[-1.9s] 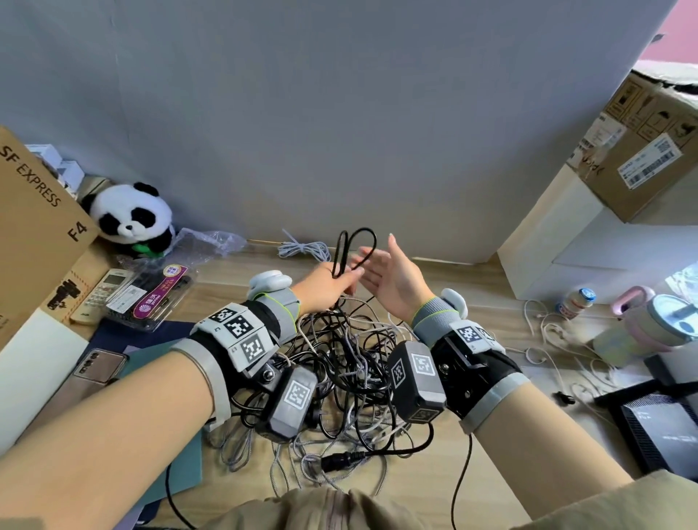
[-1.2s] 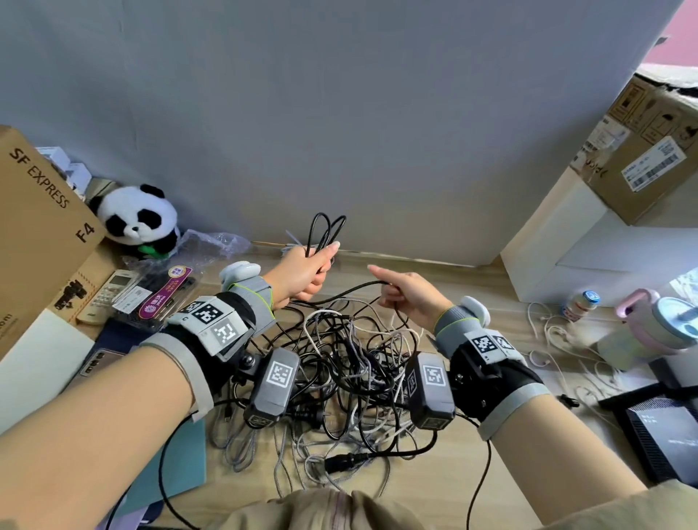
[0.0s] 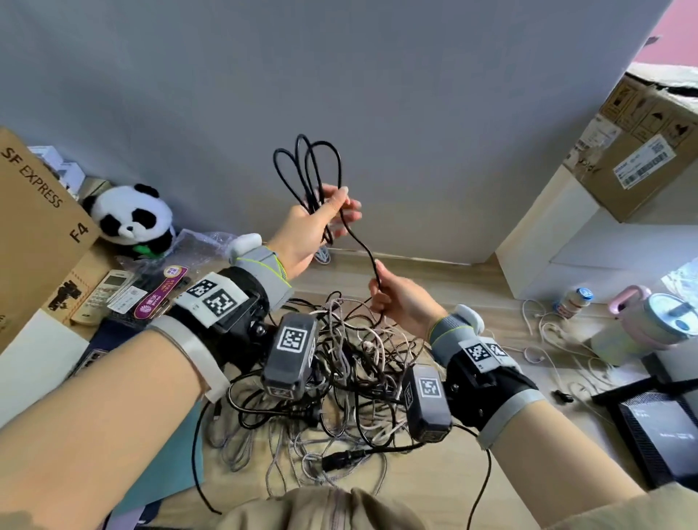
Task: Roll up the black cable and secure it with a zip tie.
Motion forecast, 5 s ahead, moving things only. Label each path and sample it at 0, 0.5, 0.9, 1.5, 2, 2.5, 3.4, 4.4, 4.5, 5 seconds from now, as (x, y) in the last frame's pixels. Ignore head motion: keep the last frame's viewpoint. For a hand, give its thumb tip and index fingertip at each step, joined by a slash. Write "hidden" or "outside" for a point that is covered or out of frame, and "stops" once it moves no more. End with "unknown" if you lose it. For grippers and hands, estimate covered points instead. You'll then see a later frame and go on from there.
thin black cable: (316, 199) (315, 237) (334, 250) (337, 198) (320, 241) (353, 257) (336, 260) (411, 293) (413, 302) (421, 316)
left hand: (343, 192)/(344, 201) (334, 238)/(331, 255) (360, 263)/(343, 263) (366, 213)/(362, 214) (338, 252)/(331, 261) (379, 277)/(367, 281) (356, 268)/(357, 275) (411, 322)/(410, 315) (422, 330)/(420, 323) (431, 327)/(421, 331)
right hand: (375, 261)/(376, 290) (381, 244)/(386, 258) (379, 217)/(397, 240) (368, 242)/(340, 264) (389, 247)/(398, 254) (392, 210)/(400, 241) (359, 261)/(351, 277) (399, 280)/(390, 281) (405, 286)/(393, 288) (472, 339)/(469, 346)

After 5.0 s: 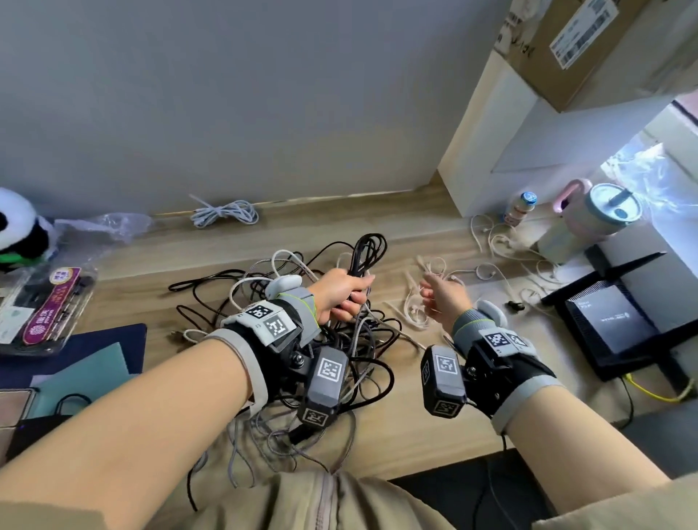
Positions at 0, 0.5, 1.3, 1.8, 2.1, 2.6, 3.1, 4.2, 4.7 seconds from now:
thin black cable: (360, 268) (366, 284) (354, 264) (360, 261) (360, 257) (373, 255) (386, 242) (285, 251) (269, 266)
white zip tie: hidden hidden (433, 281) (408, 257) (399, 259) (436, 281) (430, 257) (319, 228) (235, 239)
left hand: (373, 277)/(362, 285) (376, 298)/(369, 303) (379, 262)/(358, 285) (384, 287)/(370, 270) (379, 273)/(370, 277) (390, 270)/(381, 278) (405, 261)/(399, 261) (266, 251)/(274, 273) (285, 239)/(276, 282)
right hand: (421, 275)/(419, 284) (401, 316)/(409, 320) (448, 284)/(435, 287) (421, 264)/(408, 270) (411, 264)/(405, 273) (444, 287)/(432, 287) (439, 269)/(435, 275) (321, 241)/(315, 251) (241, 240)/(244, 271)

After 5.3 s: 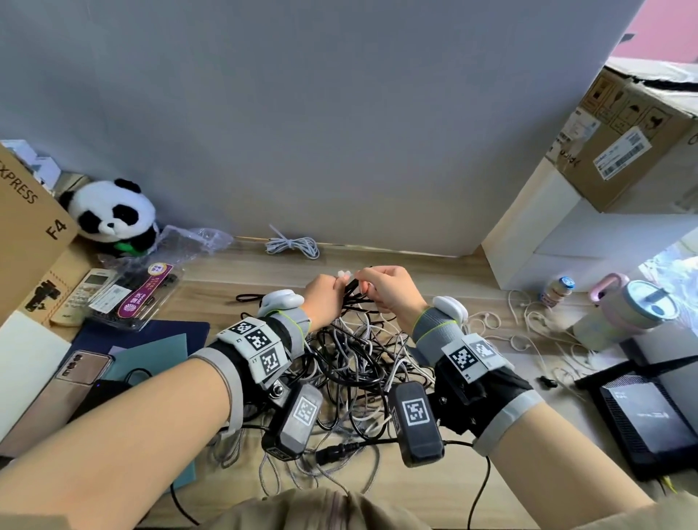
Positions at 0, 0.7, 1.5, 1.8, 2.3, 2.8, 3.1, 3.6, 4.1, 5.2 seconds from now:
thin black cable: (350, 293) (359, 313) (364, 328) (367, 321) (369, 321) (356, 324) (347, 295) (354, 286) stops
white zip tie: (348, 276) (355, 284) (366, 302) (372, 298) (379, 289) (386, 254) (363, 269) (359, 288) (357, 289) (352, 291)
left hand: (346, 270)/(339, 303) (349, 293)/(353, 300) (355, 315)/(355, 331) (368, 304)/(360, 335) (376, 304)/(354, 329) (366, 308)/(349, 331) (361, 306)/(352, 312) (365, 302)/(361, 304) (361, 298)/(359, 303) (351, 300)/(350, 304)
right hand: (359, 276)/(364, 290) (351, 282)/(354, 285) (353, 303)/(363, 307) (359, 296)/(371, 302) (369, 277)/(380, 288) (371, 258)/(380, 270) (372, 268)/(368, 282) (368, 279)/(374, 289) (368, 279)/(373, 288) (364, 284)/(367, 296)

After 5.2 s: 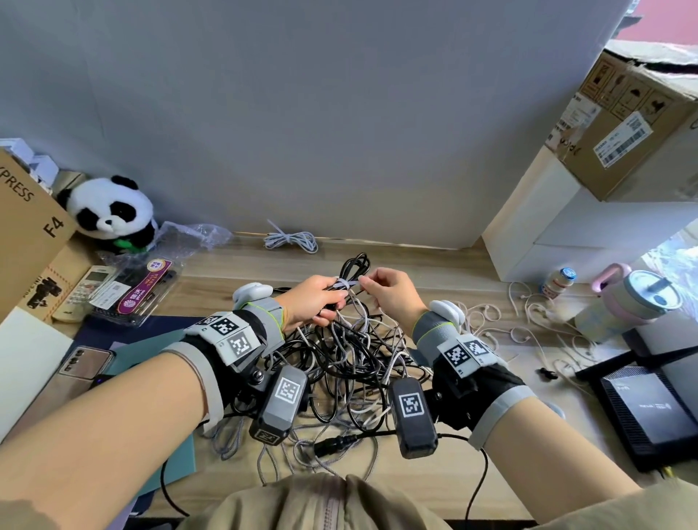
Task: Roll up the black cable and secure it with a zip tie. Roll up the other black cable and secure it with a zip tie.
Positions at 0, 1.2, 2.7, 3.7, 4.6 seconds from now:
thin black cable: (346, 281) (332, 310) (284, 254) stops
white zip tie: (347, 284) (341, 314) (275, 248) stops
left hand: (346, 293)/(344, 298) (341, 322)/(341, 320) (261, 258)/(263, 245) (274, 260)/(289, 253) (295, 304)/(309, 307)
right hand: (360, 277)/(362, 289) (339, 307)/(338, 309) (303, 261)/(305, 249) (312, 254)/(304, 252) (341, 345)/(361, 349)

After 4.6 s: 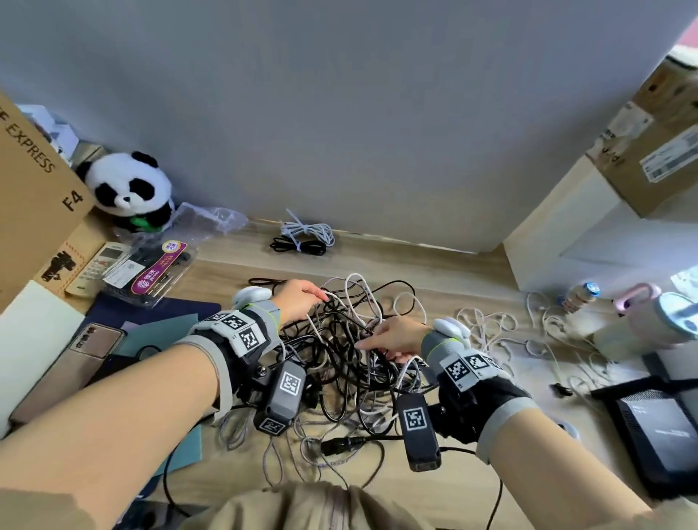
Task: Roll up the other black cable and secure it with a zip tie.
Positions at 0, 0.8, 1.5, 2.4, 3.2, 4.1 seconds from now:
thick black power cable: (358, 377) (383, 331) (435, 263) (522, 212) (388, 245) (451, 254)
left hand: (312, 299)/(327, 303) (357, 317)/(377, 312) (369, 262)/(369, 271) (328, 337)/(342, 320) (374, 284)/(375, 285) (358, 282)/(343, 296)
right hand: (357, 345)/(377, 351) (382, 313)/(386, 317) (457, 186)/(441, 164) (589, 118)/(599, 78) (416, 261)/(398, 245) (470, 176)/(498, 197)

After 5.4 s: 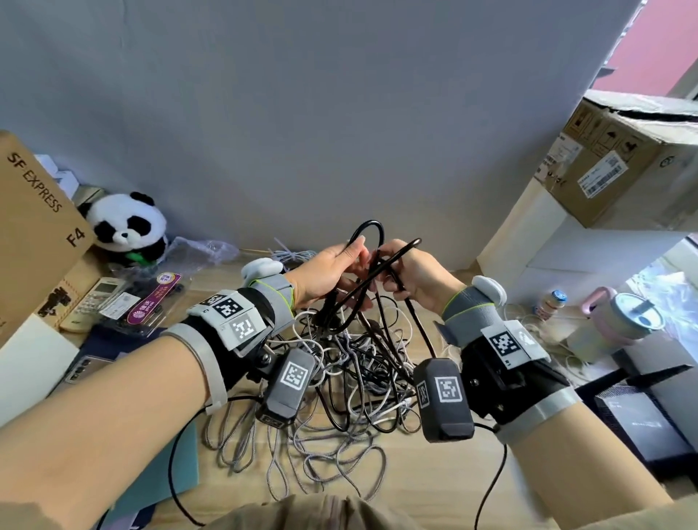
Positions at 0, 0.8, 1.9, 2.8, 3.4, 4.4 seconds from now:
thick black power cable: (369, 273) (341, 295) (323, 268) (341, 253) (334, 265) (328, 271)
left hand: (361, 237)/(367, 264) (340, 273)/(331, 295) (333, 229)/(327, 256) (367, 265)/(361, 267) (357, 249)/(353, 269) (363, 255)/(337, 264)
right hand: (381, 246)/(373, 262) (387, 243)/(376, 220) (379, 337)/(389, 336) (378, 220)/(383, 230) (366, 245)/(352, 276) (402, 242)/(405, 243)

